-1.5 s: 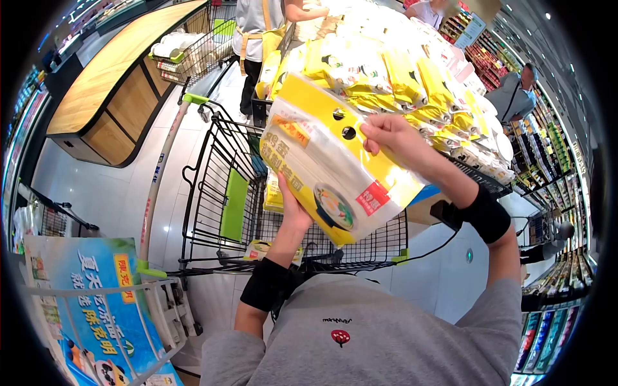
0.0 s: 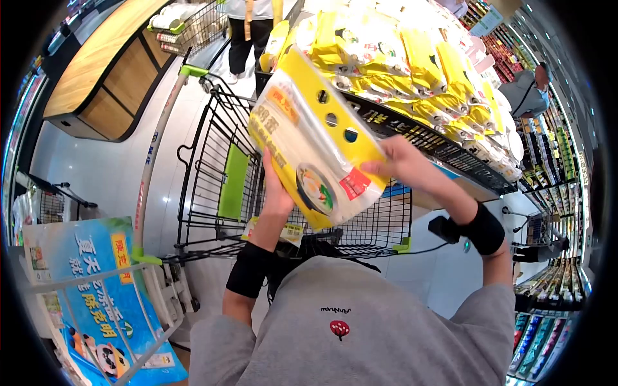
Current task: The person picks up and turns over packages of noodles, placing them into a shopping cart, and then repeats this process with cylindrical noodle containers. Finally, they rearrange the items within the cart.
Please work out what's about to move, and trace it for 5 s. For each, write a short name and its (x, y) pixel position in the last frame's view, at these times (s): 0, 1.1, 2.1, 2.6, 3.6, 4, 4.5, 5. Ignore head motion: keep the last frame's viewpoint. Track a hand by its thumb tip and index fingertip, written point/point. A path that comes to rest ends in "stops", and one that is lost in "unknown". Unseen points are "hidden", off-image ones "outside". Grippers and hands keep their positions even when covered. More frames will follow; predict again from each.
yellow and white noodle bag: (317, 143) (314, 138) (325, 147) (324, 126) (337, 150) (346, 143) (328, 139) (336, 138)
left hand: (264, 148)/(291, 139) (263, 148)/(288, 137) (269, 158)/(290, 148) (265, 152)/(291, 136) (277, 132)/(277, 128) (302, 119)/(298, 114) (277, 117)/(276, 110) (286, 113)/(283, 108)
right hand: (364, 167)/(361, 169) (377, 143)/(387, 146) (378, 155)/(372, 159) (396, 136)/(384, 131) (403, 138)/(397, 134) (391, 149)/(392, 139) (382, 136)/(375, 132) (400, 131)/(395, 124)

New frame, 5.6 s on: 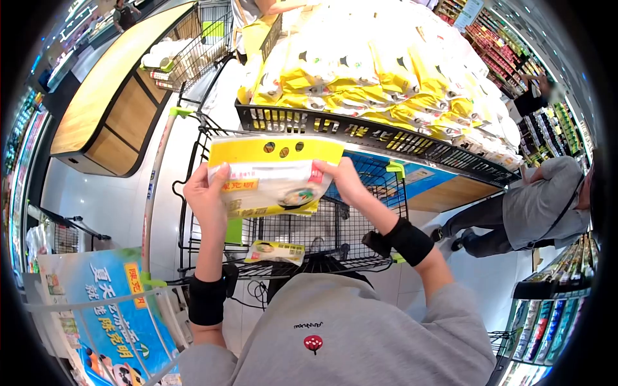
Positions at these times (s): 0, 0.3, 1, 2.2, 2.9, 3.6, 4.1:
yellow and white noodle bag: (273, 176) (286, 190) (285, 177) (330, 197) (317, 204) (324, 170) (323, 103)
left hand: (226, 163)/(226, 168) (243, 168)/(241, 171) (299, 132)/(293, 137) (334, 177)/(326, 159) (293, 187)/(314, 186) (284, 172)/(307, 172) (325, 93)/(322, 95)
right hand: (316, 161)/(311, 161) (320, 185)/(320, 184) (332, 182)/(315, 185) (357, 170)/(339, 168) (388, 133)/(374, 119) (382, 161)/(366, 152) (365, 132)/(380, 118)

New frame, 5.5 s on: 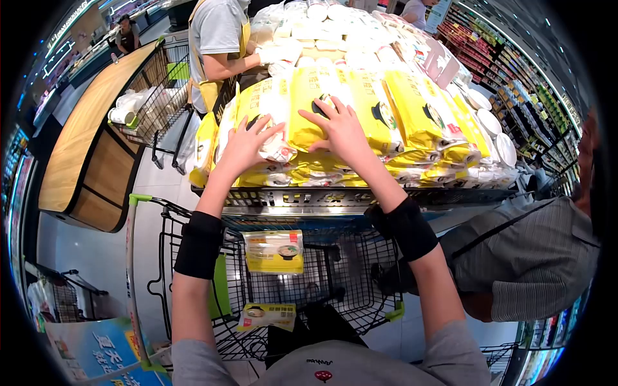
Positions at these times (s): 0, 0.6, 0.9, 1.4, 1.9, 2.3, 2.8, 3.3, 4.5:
yellow and white noodle bag: (273, 253) (273, 253) (273, 253) (274, 252) (271, 251) (267, 253) (264, 273) (259, 301) (248, 327)
left hand: (274, 164)/(281, 125) (278, 160)/(269, 131) (212, 222)/(212, 217) (219, 286)/(221, 284) (231, 292)/(231, 288) (239, 290)/(240, 286) (238, 298)/(239, 295) (250, 313)/(227, 292) (202, 339)/(207, 339)
right hand: (313, 147)/(303, 111) (296, 144)/(298, 114) (265, 238)/(269, 238) (297, 239)/(305, 235) (297, 234)/(301, 235) (290, 238)/(293, 238) (277, 271)/(282, 270) (287, 301)/(297, 299) (297, 321)/(293, 305)

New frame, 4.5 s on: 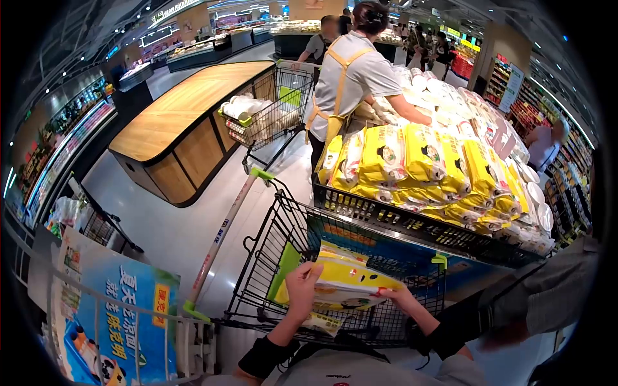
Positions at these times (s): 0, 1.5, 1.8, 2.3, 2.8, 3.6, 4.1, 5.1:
yellow and white noodle bag: (340, 288) (340, 263) (350, 243) (352, 245) (365, 246) (374, 265) (393, 248) (392, 275)
left hand: (323, 267)/(321, 272) (300, 232)/(300, 230) (324, 261)/(325, 251) (348, 253)/(343, 247) (334, 249)/(343, 244) (308, 258)/(323, 253) (356, 269)/(372, 250) (358, 265)/(380, 264)
right hand: (380, 292)/(376, 283) (341, 238)/(343, 238) (349, 219)/(354, 223) (358, 207)/(361, 212) (375, 202)/(377, 208) (364, 238)/(367, 243) (402, 209)/(406, 221) (427, 266)/(426, 261)

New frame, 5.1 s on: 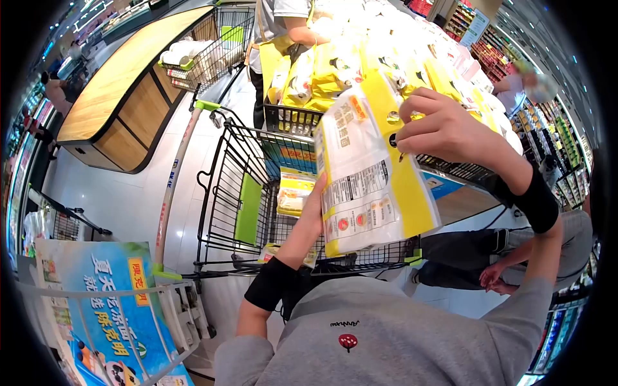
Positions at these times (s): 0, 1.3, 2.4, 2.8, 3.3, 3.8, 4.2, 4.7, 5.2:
yellow and white noodle bag: (372, 169) (361, 165) (337, 187) (358, 149) (362, 164) (357, 168) (359, 191) (360, 194) (352, 151)
left hand: (326, 172)/(350, 172) (321, 182)/(314, 164) (317, 180)/(351, 182) (306, 172)/(330, 162) (287, 175)/(319, 159) (292, 165)/(314, 157) (315, 166)/(314, 152) (317, 168)/(318, 172) (309, 144)/(304, 161)
right hand: (413, 155)/(410, 147) (381, 165)/(384, 161) (353, 131)/(361, 129) (378, 97)/(382, 109) (368, 120)/(376, 142) (365, 135)/(372, 153) (356, 182)/(369, 186) (359, 188)/(370, 194) (382, 144)/(384, 142)

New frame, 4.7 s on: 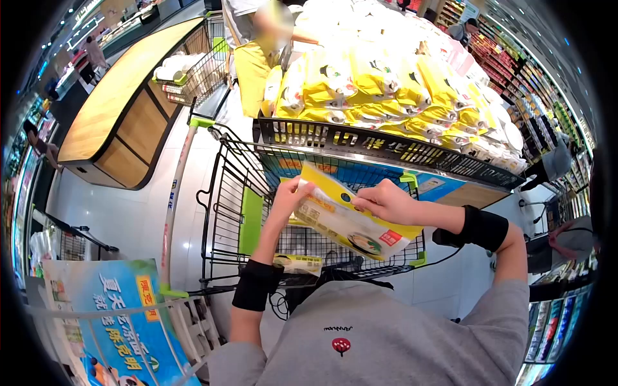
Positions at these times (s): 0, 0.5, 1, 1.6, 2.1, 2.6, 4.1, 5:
yellow and white noodle bag: (353, 214) (337, 179) (333, 177) (342, 203) (358, 211) (346, 224) (305, 204) (305, 204)
black wire shopping cart with green trim: (307, 224) (307, 224) (307, 224) (307, 224) (307, 224) (295, 227) (309, 221) (347, 239)
left hand: (313, 184)/(315, 187) (300, 167)/(296, 185) (297, 159)/(296, 178) (307, 209)/(307, 217) (232, 272)/(228, 268) (195, 273)/(192, 266) (175, 256)/(171, 246) (216, 256)/(213, 253)
right hand: (355, 204)/(366, 209) (375, 159)/(378, 156) (374, 175)/(363, 173) (365, 215)/(364, 217) (360, 229)/(364, 229) (365, 218)/(367, 220) (301, 281)/(303, 284) (323, 295)/(327, 286)

